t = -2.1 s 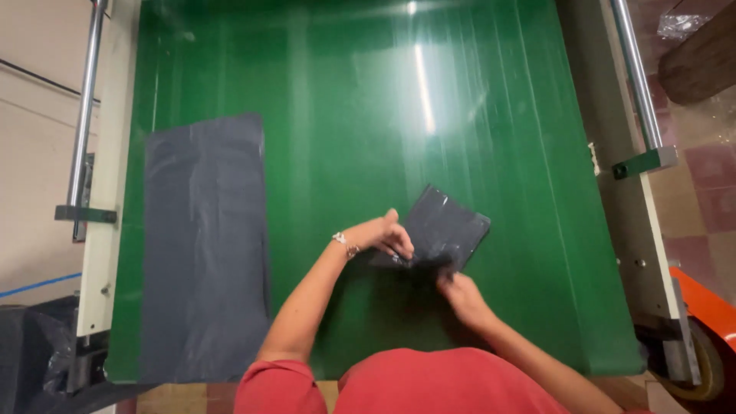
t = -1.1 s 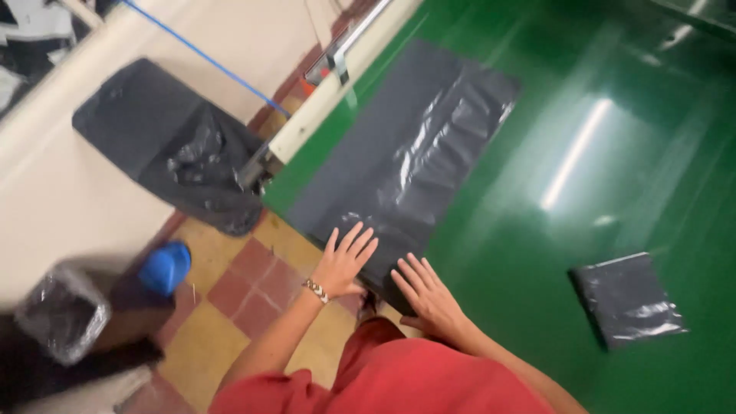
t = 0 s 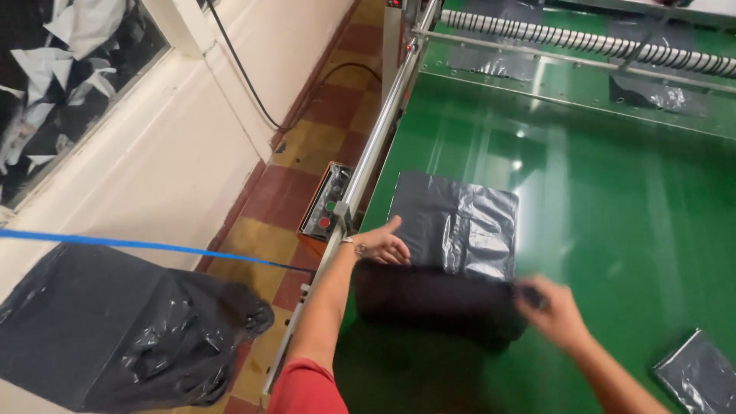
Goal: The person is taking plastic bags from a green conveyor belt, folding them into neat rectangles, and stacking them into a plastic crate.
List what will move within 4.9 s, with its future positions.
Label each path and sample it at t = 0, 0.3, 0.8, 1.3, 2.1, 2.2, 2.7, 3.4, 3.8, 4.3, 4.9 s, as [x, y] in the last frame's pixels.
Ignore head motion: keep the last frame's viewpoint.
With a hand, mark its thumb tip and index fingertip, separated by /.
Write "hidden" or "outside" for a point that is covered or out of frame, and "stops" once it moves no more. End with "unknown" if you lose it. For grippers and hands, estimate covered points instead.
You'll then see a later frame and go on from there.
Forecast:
black plastic bag: [443, 259] [452, 236] [453, 234] [454, 234] [460, 239] [453, 250] [444, 259] [463, 283] [472, 302] [487, 310] outside
left hand: [398, 215]/[409, 258] [387, 219]/[394, 236] [399, 237]/[388, 238] [398, 236]/[390, 237] [404, 185]/[437, 211] [383, 191]/[416, 210] [398, 240]/[382, 217] [430, 330]/[424, 324] [451, 267]/[441, 279] [487, 287]/[479, 277] [711, 341]/[699, 327]
right hand: [517, 300]/[514, 289] [506, 201]/[510, 199] [504, 206]/[515, 204] [507, 208]/[518, 205] [512, 225]/[514, 214] [513, 252]/[509, 245] [499, 297]/[493, 287] [427, 330]/[428, 311] [484, 333]/[475, 333] [478, 325]/[470, 320] outside

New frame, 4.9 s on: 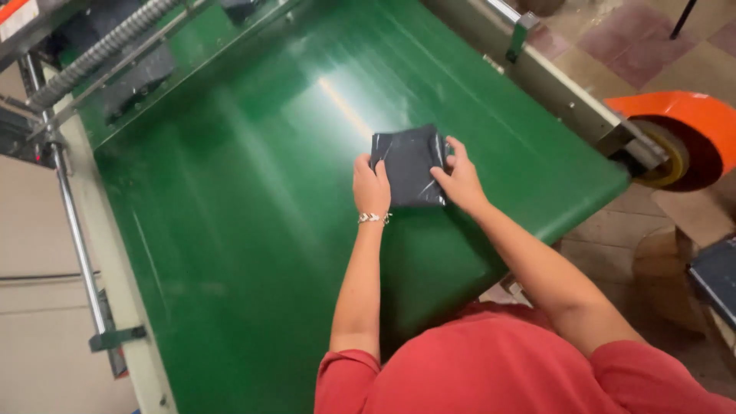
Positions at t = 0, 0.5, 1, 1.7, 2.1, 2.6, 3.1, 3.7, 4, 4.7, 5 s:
black plastic bag: [417, 178] [415, 177] [543, 218] outside hidden hidden hidden hidden hidden hidden hidden
black plastic bag: [408, 167] [416, 168] [564, 216] outside outside outside outside outside outside hidden hidden
left hand: [379, 162]/[371, 158] [406, 166]/[384, 167] [532, 210]/[537, 196] outside outside outside outside outside outside outside/[445, 403] outside
right hand: [433, 171]/[446, 140] [436, 181]/[450, 147] [567, 213]/[580, 167] outside outside outside outside outside outside [492, 346]/[489, 330] [447, 362]/[441, 326]

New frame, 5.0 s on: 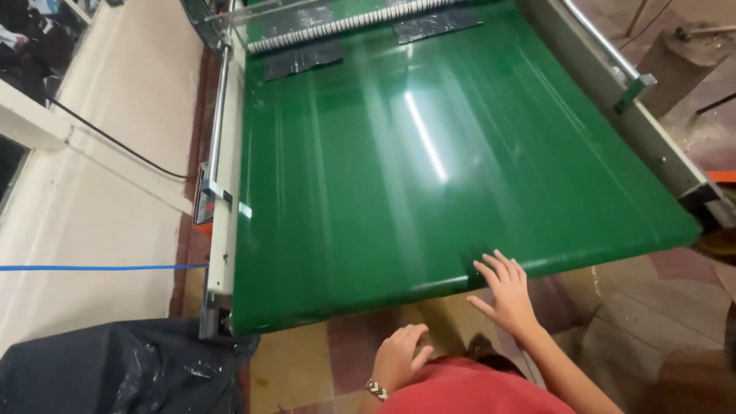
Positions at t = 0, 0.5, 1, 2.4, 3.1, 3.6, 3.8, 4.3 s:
black plastic bag: [435, 20] [435, 20] [435, 20] [505, 108] [510, 94] [515, 101] [514, 107] [517, 127]
left hand: [429, 349]/[426, 331] [469, 318]/[473, 289] [488, 290]/[497, 254] [438, 121]/[421, 101] [419, 127]/[443, 130] [484, 137]/[475, 118] [492, 152]/[473, 130] [499, 188]/[492, 193]
right hand: [468, 298]/[476, 264] [492, 296]/[499, 246] [542, 283]/[544, 228] [498, 106]/[503, 90] [545, 137]/[544, 129] [476, 124]/[470, 112] [484, 140]/[488, 118] [489, 205]/[480, 186]

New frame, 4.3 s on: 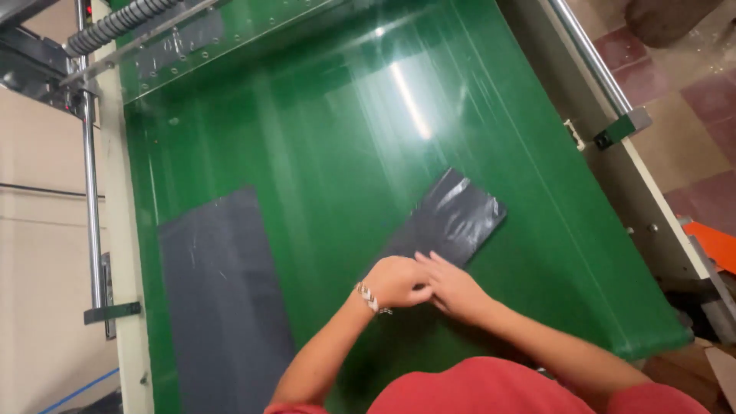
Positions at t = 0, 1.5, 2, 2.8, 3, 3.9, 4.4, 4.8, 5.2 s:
black plastic bag: [224, 305] [223, 299] [237, 265] [255, 233] [232, 263] [248, 286] [258, 301] [266, 300] [265, 312]
left hand: [433, 288]/[427, 289] outside/[225, 396] [153, 302]/[158, 292] [174, 230]/[207, 230] [127, 260]/[187, 247] [225, 351]/[218, 353] [200, 295]/[230, 291] [233, 303]/[227, 307] [227, 318]/[222, 318]
right hand: [426, 297]/[414, 275] [295, 408]/[274, 396] [262, 261]/[265, 253] [257, 190]/[258, 177] [237, 250]/[224, 237] [224, 340]/[223, 334] [259, 340]/[266, 346] [266, 312]/[266, 308] [266, 330]/[271, 317]

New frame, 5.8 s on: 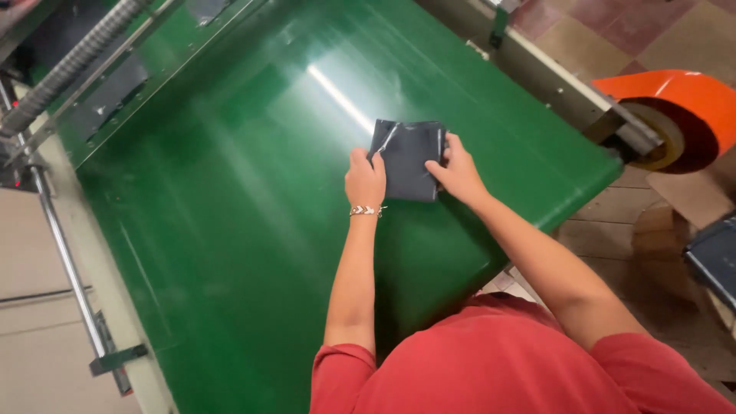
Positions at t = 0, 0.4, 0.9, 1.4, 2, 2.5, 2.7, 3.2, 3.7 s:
black plastic bag: [408, 167] [408, 167] [491, 196] [687, 309] outside hidden hidden hidden hidden
black plastic bag: [407, 160] [405, 160] [490, 191] [707, 319] outside outside stops
left hand: [376, 154]/[367, 155] [390, 154]/[370, 148] [468, 197]/[479, 180] [677, 334]/[701, 306] outside outside outside outside [594, 373]/[566, 355]
right hand: [427, 165]/[438, 139] [425, 165]/[439, 136] [493, 208]/[533, 153] outside outside outside outside outside outside

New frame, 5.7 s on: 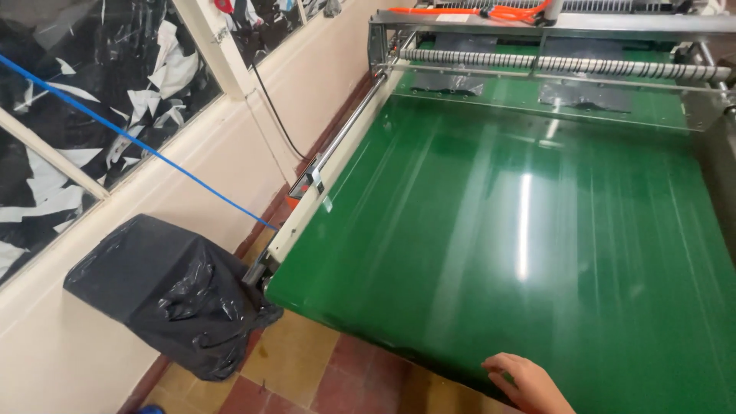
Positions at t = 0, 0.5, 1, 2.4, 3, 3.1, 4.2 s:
black plastic bag: [584, 86] [584, 86] [584, 86] [584, 86] [599, 313] [601, 311] [570, 277]
right hand: [490, 376]/[486, 369] [498, 380]/[496, 375] [495, 378]/[493, 369] [629, 403]/[670, 412] outside outside [651, 238]/[625, 256]

